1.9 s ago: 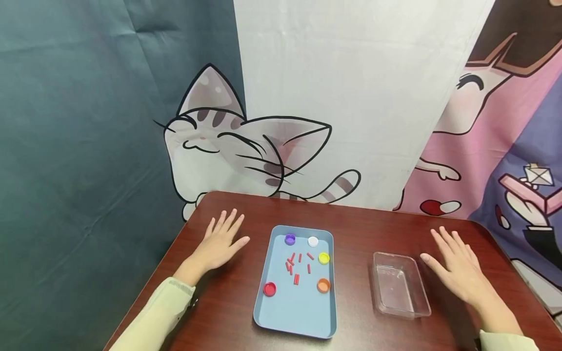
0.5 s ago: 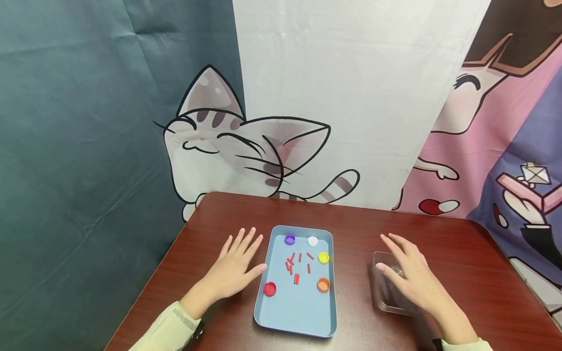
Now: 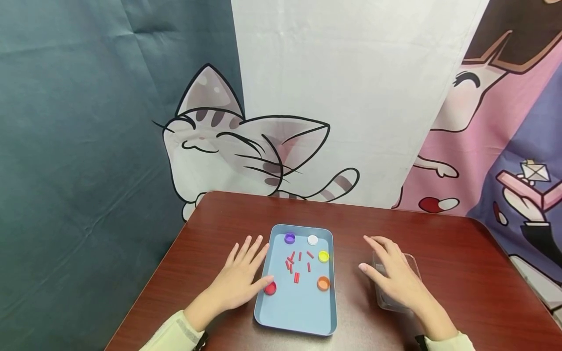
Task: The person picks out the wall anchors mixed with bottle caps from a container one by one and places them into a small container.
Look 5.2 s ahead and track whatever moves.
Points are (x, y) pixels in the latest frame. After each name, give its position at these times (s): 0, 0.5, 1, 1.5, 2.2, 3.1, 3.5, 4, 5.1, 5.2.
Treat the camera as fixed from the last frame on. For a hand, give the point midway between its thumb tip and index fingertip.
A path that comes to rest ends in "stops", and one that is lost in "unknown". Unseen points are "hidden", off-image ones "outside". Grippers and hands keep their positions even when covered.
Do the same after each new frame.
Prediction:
red wall anchor: (309, 267) (309, 267) (309, 267) (309, 267) (309, 267) (309, 267) (309, 267) (313, 262) (363, 263) (367, 263)
right hand: (363, 253) (345, 256) (330, 259) (318, 265) (309, 272) (307, 271) (308, 271) (313, 266) (364, 267) (368, 268)

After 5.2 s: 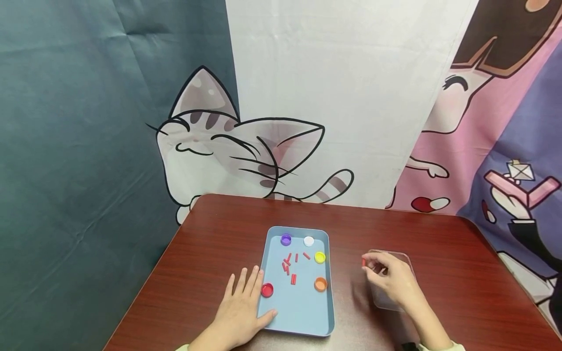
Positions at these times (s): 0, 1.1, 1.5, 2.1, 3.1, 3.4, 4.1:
red wall anchor: (364, 262) (382, 277) stops
right hand: (364, 267) (391, 263) (368, 263) (343, 263) (305, 273) (299, 276) (293, 281)

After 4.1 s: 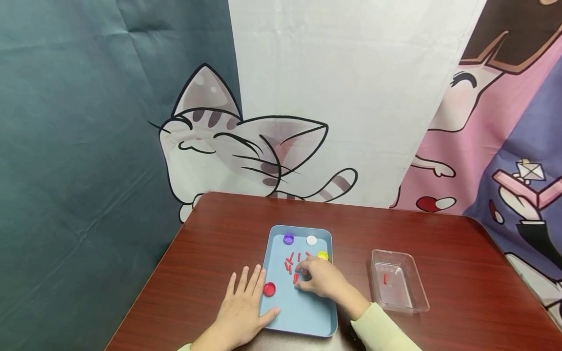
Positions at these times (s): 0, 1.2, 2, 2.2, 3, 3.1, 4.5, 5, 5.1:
red wall anchor: (298, 278) (299, 277) (324, 266) (330, 264) (365, 261) (371, 261) (379, 272) stops
right hand: (296, 281) (298, 281) (323, 271) (330, 270) (366, 266) (370, 265) (381, 258) (356, 257) (349, 259)

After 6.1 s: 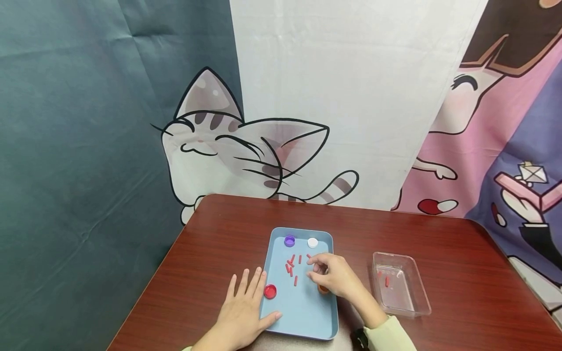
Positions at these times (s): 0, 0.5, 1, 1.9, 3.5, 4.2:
red wall anchor: (296, 281) (296, 281) (296, 281) (296, 280) (337, 263) (374, 262)
right hand: (308, 273) (300, 279) (297, 283) (297, 284) (338, 267) (375, 267)

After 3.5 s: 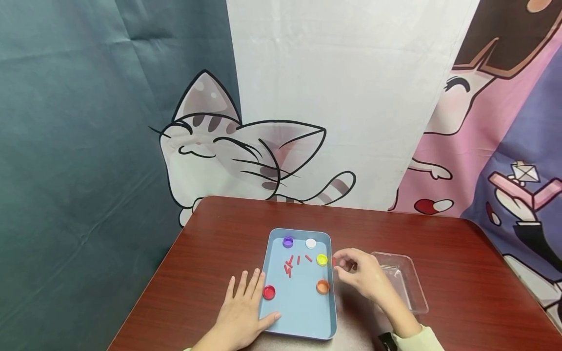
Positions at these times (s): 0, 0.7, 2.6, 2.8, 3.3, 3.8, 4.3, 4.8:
red wall anchor: (335, 262) (371, 260) hidden hidden hidden (399, 291) stops
right hand: (336, 267) (372, 266) (374, 261) (361, 259) (342, 258) (325, 258) (311, 260) (303, 261)

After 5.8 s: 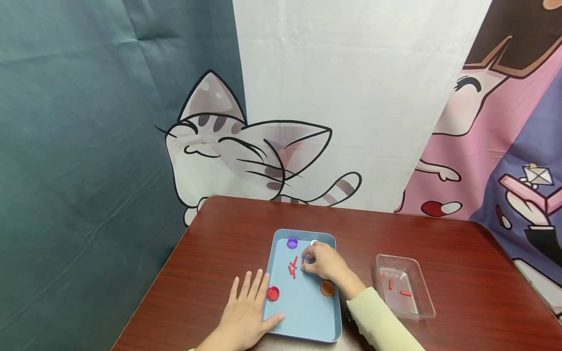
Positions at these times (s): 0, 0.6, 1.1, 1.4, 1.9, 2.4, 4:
red wall anchor: (303, 261) (303, 261) (303, 261) (310, 255) (328, 256) (355, 259) (407, 262)
right hand: (302, 264) (302, 265) (304, 264) (310, 260) (329, 261) (356, 264) (408, 267)

